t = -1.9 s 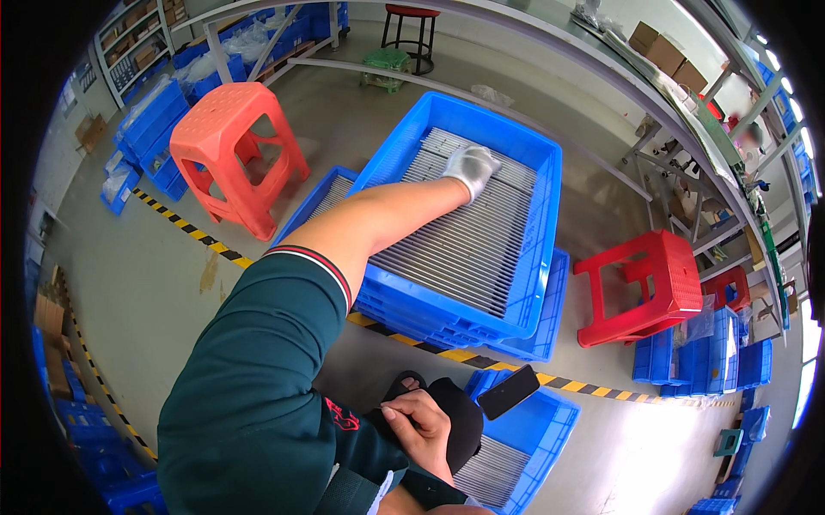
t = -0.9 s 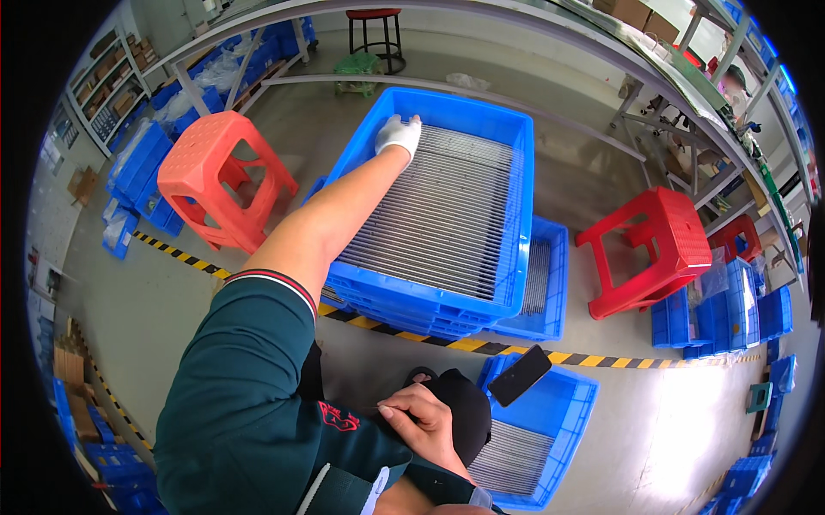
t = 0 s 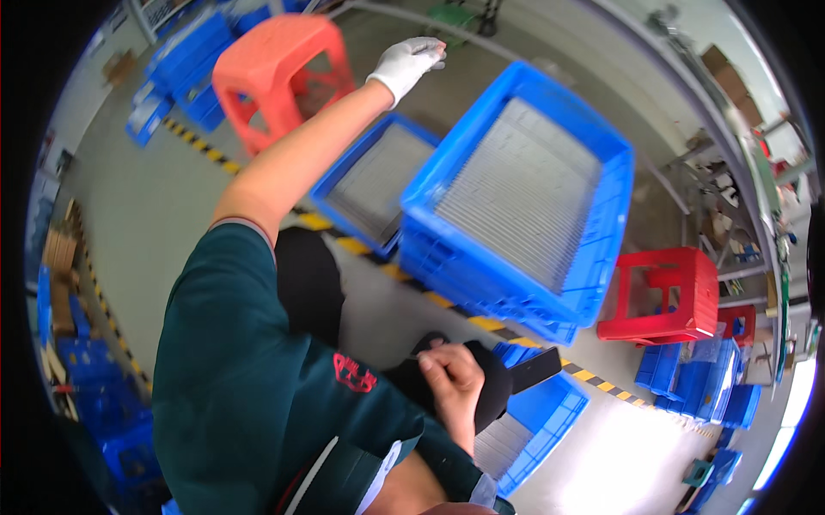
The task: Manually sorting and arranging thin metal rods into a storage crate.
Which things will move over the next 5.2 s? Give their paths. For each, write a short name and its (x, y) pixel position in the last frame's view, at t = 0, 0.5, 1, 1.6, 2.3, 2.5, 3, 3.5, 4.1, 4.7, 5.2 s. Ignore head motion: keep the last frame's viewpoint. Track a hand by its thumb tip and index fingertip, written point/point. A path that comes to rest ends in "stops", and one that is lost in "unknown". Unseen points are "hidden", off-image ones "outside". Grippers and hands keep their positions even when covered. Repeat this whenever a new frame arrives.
bundle of thin metal rods: hidden hidden hidden (383, 192) (343, 167) (318, 158) (326, 275) (338, 348) (347, 355) (357, 353) (360, 352)
small thin metal pin: hidden hidden hidden hidden hidden hidden hidden (340, 262) (341, 278) (361, 273) (364, 273)
left hand: (444, 46)/(442, 44) (361, 191)/(363, 185) (382, 195)/(383, 191) (389, 189)/(386, 189) (350, 162)/(361, 162) (319, 149)/(336, 141) (334, 275)/(356, 271) (346, 360)/(375, 347) (351, 357)/(384, 353) (363, 349)/(393, 357) (370, 354)/(395, 355)
right hand: (422, 360)/(425, 358) (414, 339)/(417, 337) (413, 335)/(415, 333) (409, 335)/(413, 329) (397, 341)/(399, 338) (401, 332)/(405, 330) (382, 245)/(380, 237) (352, 255)/(347, 255) (351, 271)/(346, 271) (374, 268)/(368, 271) (378, 268)/(371, 269)

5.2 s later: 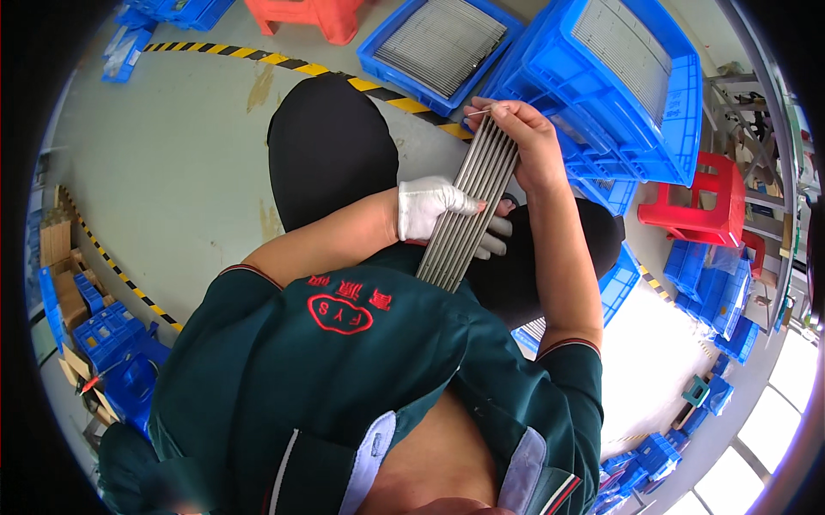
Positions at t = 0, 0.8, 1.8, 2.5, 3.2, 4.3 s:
bundle of thin metal rods: (470, 202) (488, 192) (481, 186) stops
small thin metal pin: (478, 112) (496, 96) (499, 94) (513, 93) (506, 95) (511, 100)
left hand: (484, 204)/(502, 207) (505, 189)/(521, 204) (498, 181)/(514, 195) (495, 182)/(514, 190) stops
right hand: (498, 106)/(485, 108) (512, 95)/(508, 93) (511, 94)/(508, 93) (524, 92)/(519, 93) (515, 95)/(512, 93) (520, 97)/(517, 98)

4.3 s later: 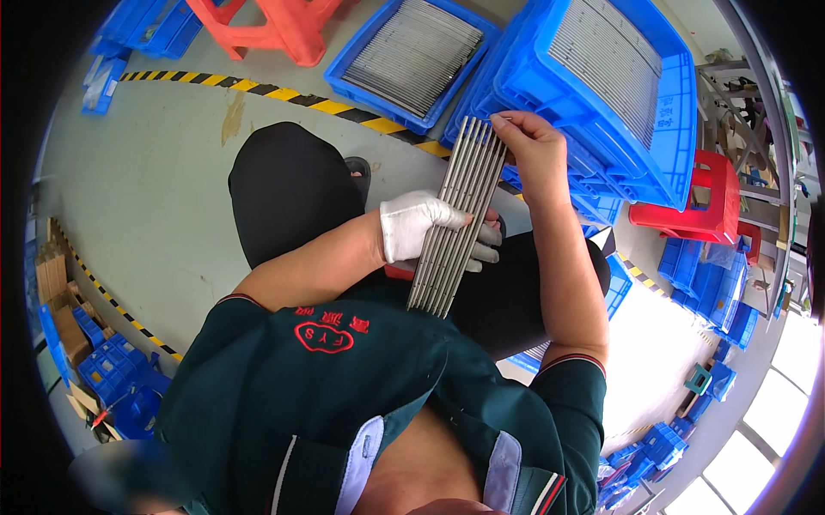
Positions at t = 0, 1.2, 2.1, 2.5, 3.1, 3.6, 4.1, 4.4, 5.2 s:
bundle of thin metal rods: (458, 216) (457, 213) (455, 210) (457, 210) (443, 176) (446, 175) stops
small thin metal pin: (486, 121) (483, 115) (487, 115) (487, 113) (473, 150) (459, 156) stops
left hand: (470, 216)/(492, 217) (471, 215)/(490, 212) (471, 211)/(490, 208) (473, 210)/(490, 207) (462, 178)/(473, 160) (465, 181)/(472, 169) (468, 182)/(474, 171) (461, 184)/(467, 175) (468, 182)/(478, 170)
right hand: (496, 117)/(493, 117) (498, 110)/(494, 112) (497, 112)/(494, 113) (496, 112)/(495, 112) (487, 150)/(490, 143) (475, 157)/(478, 152) (475, 157)/(477, 153) (461, 164)/(463, 161) (474, 152)/(475, 146)

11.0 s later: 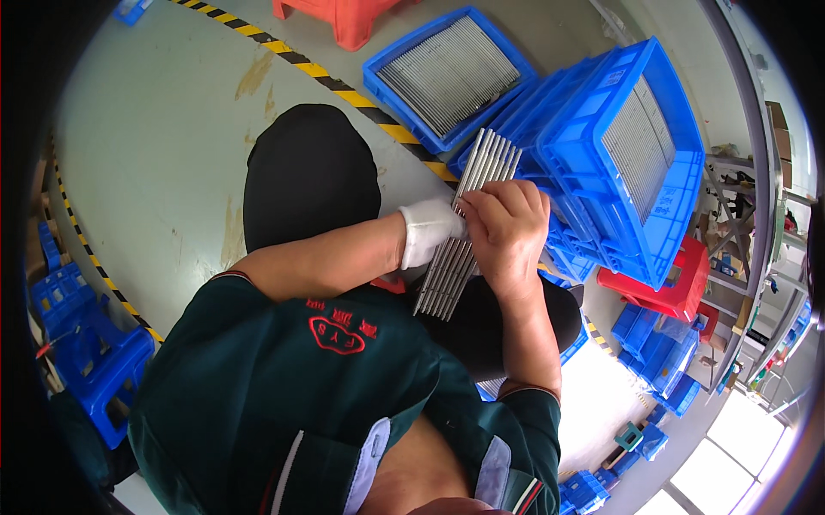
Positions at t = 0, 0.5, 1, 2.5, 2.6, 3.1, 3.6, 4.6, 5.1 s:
bundle of thin metal rods: (464, 224) (463, 220) (458, 192) (454, 189) (454, 188) (458, 189) stops
small thin metal pin: hidden hidden (489, 207) (461, 203) (469, 203) (463, 204) (466, 203) (462, 204) (451, 206)
left hand: (475, 229)/(486, 223) (478, 221)/(489, 218) (467, 162)/(489, 184) (455, 151)/(480, 172) (455, 150)/(478, 173) (458, 151)/(482, 171) (457, 151)/(484, 171) stops
right hand: (468, 203)/(474, 198) (470, 200)/(476, 194) (507, 210)/(511, 205) (481, 210)/(482, 205) (486, 210)/(489, 205) (480, 208)/(485, 202) (481, 209)/(485, 202) (478, 210)/(483, 201) (467, 211)/(473, 204)

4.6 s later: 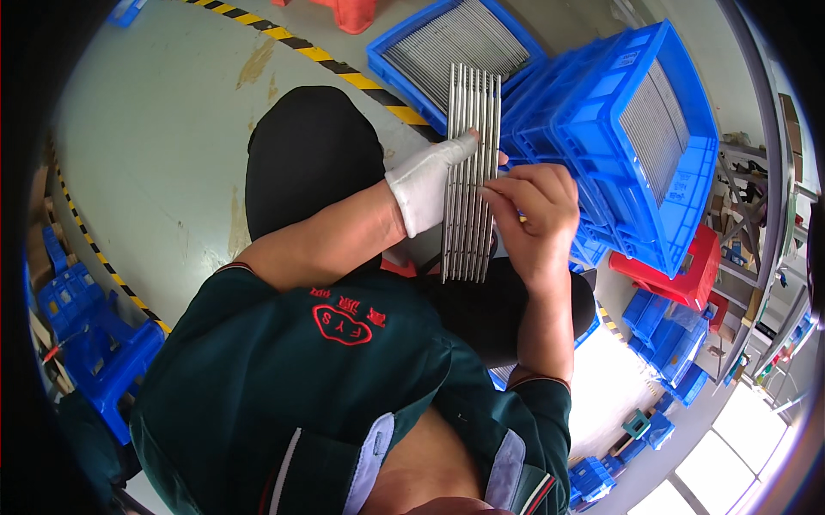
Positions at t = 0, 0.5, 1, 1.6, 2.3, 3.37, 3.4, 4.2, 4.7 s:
bundle of thin metal rods: (472, 171) (473, 172) (473, 173) (475, 175) (474, 174) (449, 155) stops
small thin metal pin: (476, 187) (465, 188) (462, 187) (455, 190) (459, 190) (491, 199) (491, 200) (481, 202) (475, 200)
left hand: (469, 132)/(500, 154) (470, 134)/(501, 156) (474, 135)/(501, 154) (475, 140)/(499, 156) (474, 135)/(504, 154) (468, 128)/(483, 128) (467, 129)/(483, 129) (468, 141)/(480, 134) (467, 141)/(476, 130)
right hand: (493, 192)/(497, 183) (481, 194)/(487, 186) (480, 195)/(487, 187) (474, 195)/(479, 188) (479, 197)/(483, 186) (504, 207)/(510, 201) (504, 207)/(510, 201) (496, 209)/(502, 205) (491, 206)/(497, 204)

